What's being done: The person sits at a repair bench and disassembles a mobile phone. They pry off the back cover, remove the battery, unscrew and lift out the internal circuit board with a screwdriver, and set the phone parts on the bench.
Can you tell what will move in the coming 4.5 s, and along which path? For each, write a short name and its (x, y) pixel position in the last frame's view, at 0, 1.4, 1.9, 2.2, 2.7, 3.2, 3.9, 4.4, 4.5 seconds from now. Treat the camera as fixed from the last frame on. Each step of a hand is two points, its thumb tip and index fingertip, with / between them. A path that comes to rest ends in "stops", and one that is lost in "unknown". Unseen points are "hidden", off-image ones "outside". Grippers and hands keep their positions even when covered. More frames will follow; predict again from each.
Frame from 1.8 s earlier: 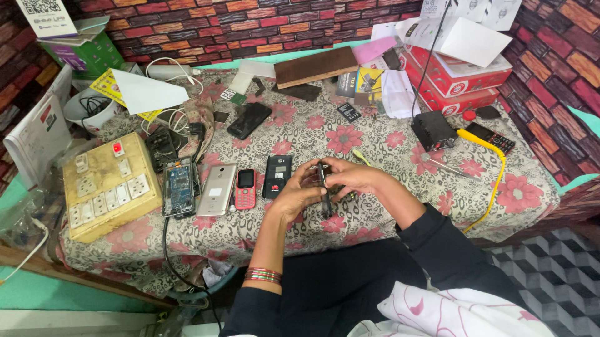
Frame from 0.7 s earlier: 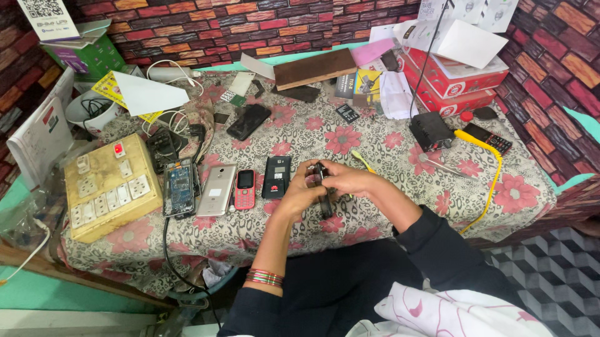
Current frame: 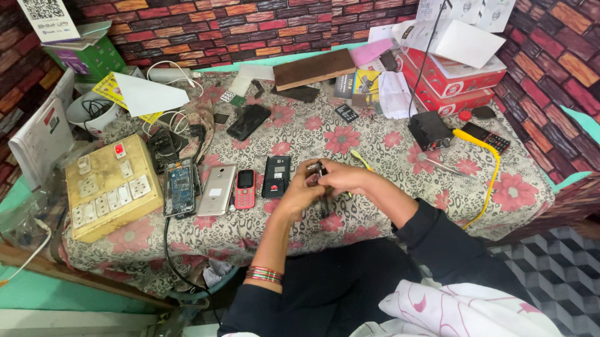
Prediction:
black smartphone body with green circuit board: (323, 187) (311, 192) (313, 190) (316, 189) stops
left hand: (323, 189)/(318, 159) (300, 195)/(298, 163) (308, 194)/(301, 164) (312, 192)/(304, 165) (317, 186)/(312, 163) (310, 188)/(307, 165) (314, 188)/(310, 160) (317, 184)/(311, 161) (317, 184)/(312, 160)
right hand: (320, 184)/(307, 170) (339, 237)/(340, 238) (317, 198)/(316, 184) (318, 194)/(317, 184) (320, 190)/(321, 182) (319, 188)/(319, 178) (316, 169)/(313, 162) stops

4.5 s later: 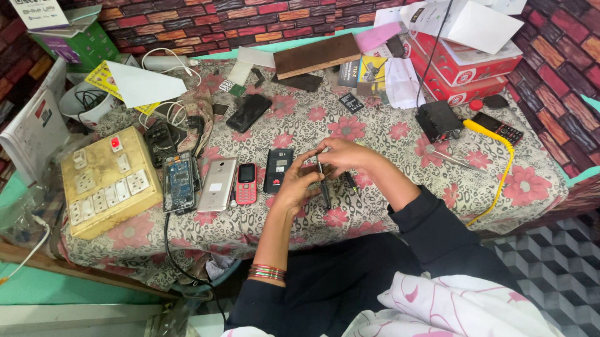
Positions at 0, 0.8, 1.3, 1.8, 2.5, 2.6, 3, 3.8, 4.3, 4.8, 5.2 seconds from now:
black smartphone body with green circuit board: (322, 182) (320, 174) (325, 177) (328, 180) (331, 179) (331, 178) (328, 178) (314, 167) stops
left hand: (320, 176)/(315, 152) (307, 175)/(305, 149) (320, 179)/(314, 161) (315, 180)/(320, 162) (325, 176)/(325, 160) (325, 175)/(324, 159) (322, 171)/(321, 157) (317, 179)/(296, 148) (319, 180)/(299, 150) (320, 179)/(305, 152) (317, 192)/(306, 154)
right hand: (319, 159)/(315, 154) (324, 168)/(316, 148) (333, 174)/(326, 157) (333, 163)/(326, 162) (334, 160)/(326, 159) (332, 159)/(325, 159) (328, 154)/(323, 158) (329, 182)/(320, 164) (325, 187)/(318, 164) stops

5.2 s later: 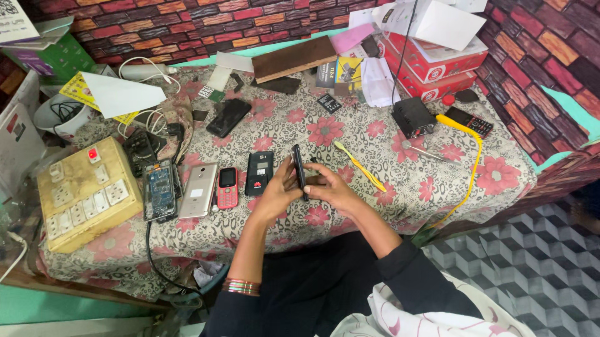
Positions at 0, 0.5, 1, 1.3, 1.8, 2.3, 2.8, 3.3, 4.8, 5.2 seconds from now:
left hand: (302, 192)/(289, 155) (306, 191)/(300, 164) (306, 192)/(299, 161) (299, 187)/(294, 161) (299, 184)/(293, 160) (301, 185)/(296, 160) (295, 183)/(296, 161) (297, 180)/(293, 160) (298, 169)/(294, 163) (299, 170)/(294, 158)

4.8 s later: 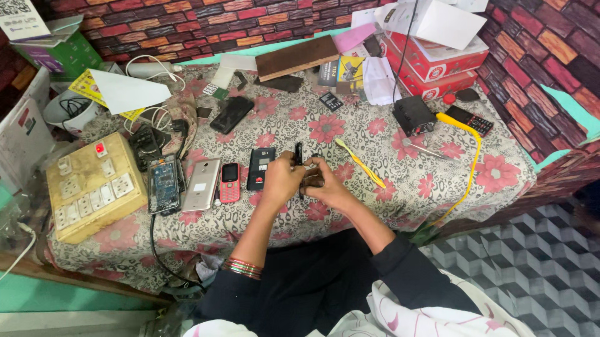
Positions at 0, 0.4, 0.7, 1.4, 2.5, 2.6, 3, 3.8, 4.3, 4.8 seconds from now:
black plastic phone midframe: hidden hidden hidden hidden hidden hidden hidden (283, 175) (247, 178) (218, 170)
left hand: (300, 166)/(295, 160) (300, 168)/(296, 156) (300, 178)/(297, 160) (304, 181)/(295, 177) (305, 195)/(301, 188) (304, 195)/(300, 189) (302, 197)/(297, 190) (289, 184)/(290, 183) (225, 163)/(233, 161) (193, 173)/(197, 164)
right hand: (301, 191)/(303, 163) (300, 190)/(303, 163) (300, 190)/(302, 163) (303, 193)/(301, 165) (307, 194)/(306, 166) (307, 196)/(306, 167) (309, 202)/(304, 170) (312, 185)/(307, 163) stops

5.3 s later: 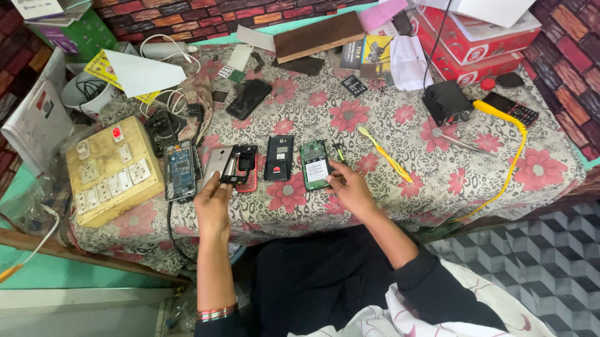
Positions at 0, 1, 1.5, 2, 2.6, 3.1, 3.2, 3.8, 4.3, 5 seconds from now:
black smartphone body with green circuit board: (315, 165) (315, 171) (316, 170) (318, 171) (325, 171) stops
small black and green screwdriver: (340, 155) (340, 155) (340, 155) (340, 155) (340, 155) (330, 159) (331, 160) (349, 154) (356, 154) (356, 153)
left hand: (226, 182)/(219, 170) (318, 200)/(309, 178) (319, 199)/(311, 187) (319, 199)/(313, 186) (325, 199)/(319, 184) (322, 199)/(320, 187) (321, 199)/(319, 187) (320, 198)/(318, 184) (321, 199)/(316, 179) (322, 197)/(317, 186)
right hand: (327, 178)/(327, 160) (334, 200)/(331, 188) (371, 167)/(370, 160) (370, 167)/(368, 165) (381, 151)/(378, 137) (347, 179)/(346, 149) (346, 176)/(344, 146) (358, 171)/(362, 144) (363, 168)/(374, 138) (362, 170)/(374, 135)

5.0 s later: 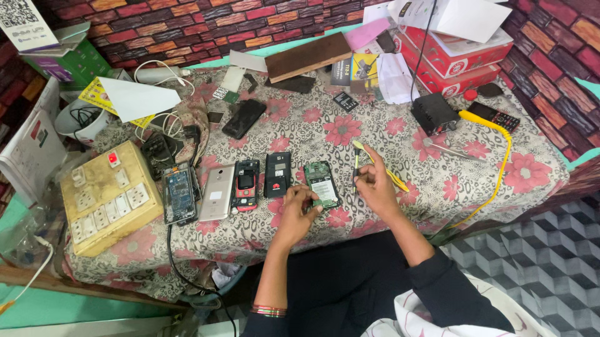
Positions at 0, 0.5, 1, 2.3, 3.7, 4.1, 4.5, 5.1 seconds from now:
small black and green screwdriver: (356, 166) (351, 157) (344, 149) (352, 147) (351, 145) (349, 146) (344, 144) (338, 137)
left hand: (320, 210)/(315, 199) (330, 217)/(318, 203) (334, 213)/(319, 206) stops
right hand: (357, 181)/(366, 147) (348, 170)/(359, 139) (340, 162)/(356, 136) (347, 154)/(368, 133) (344, 150)/(364, 129) (341, 149)/(361, 128) (337, 157)/(358, 124) (327, 147)/(348, 113)

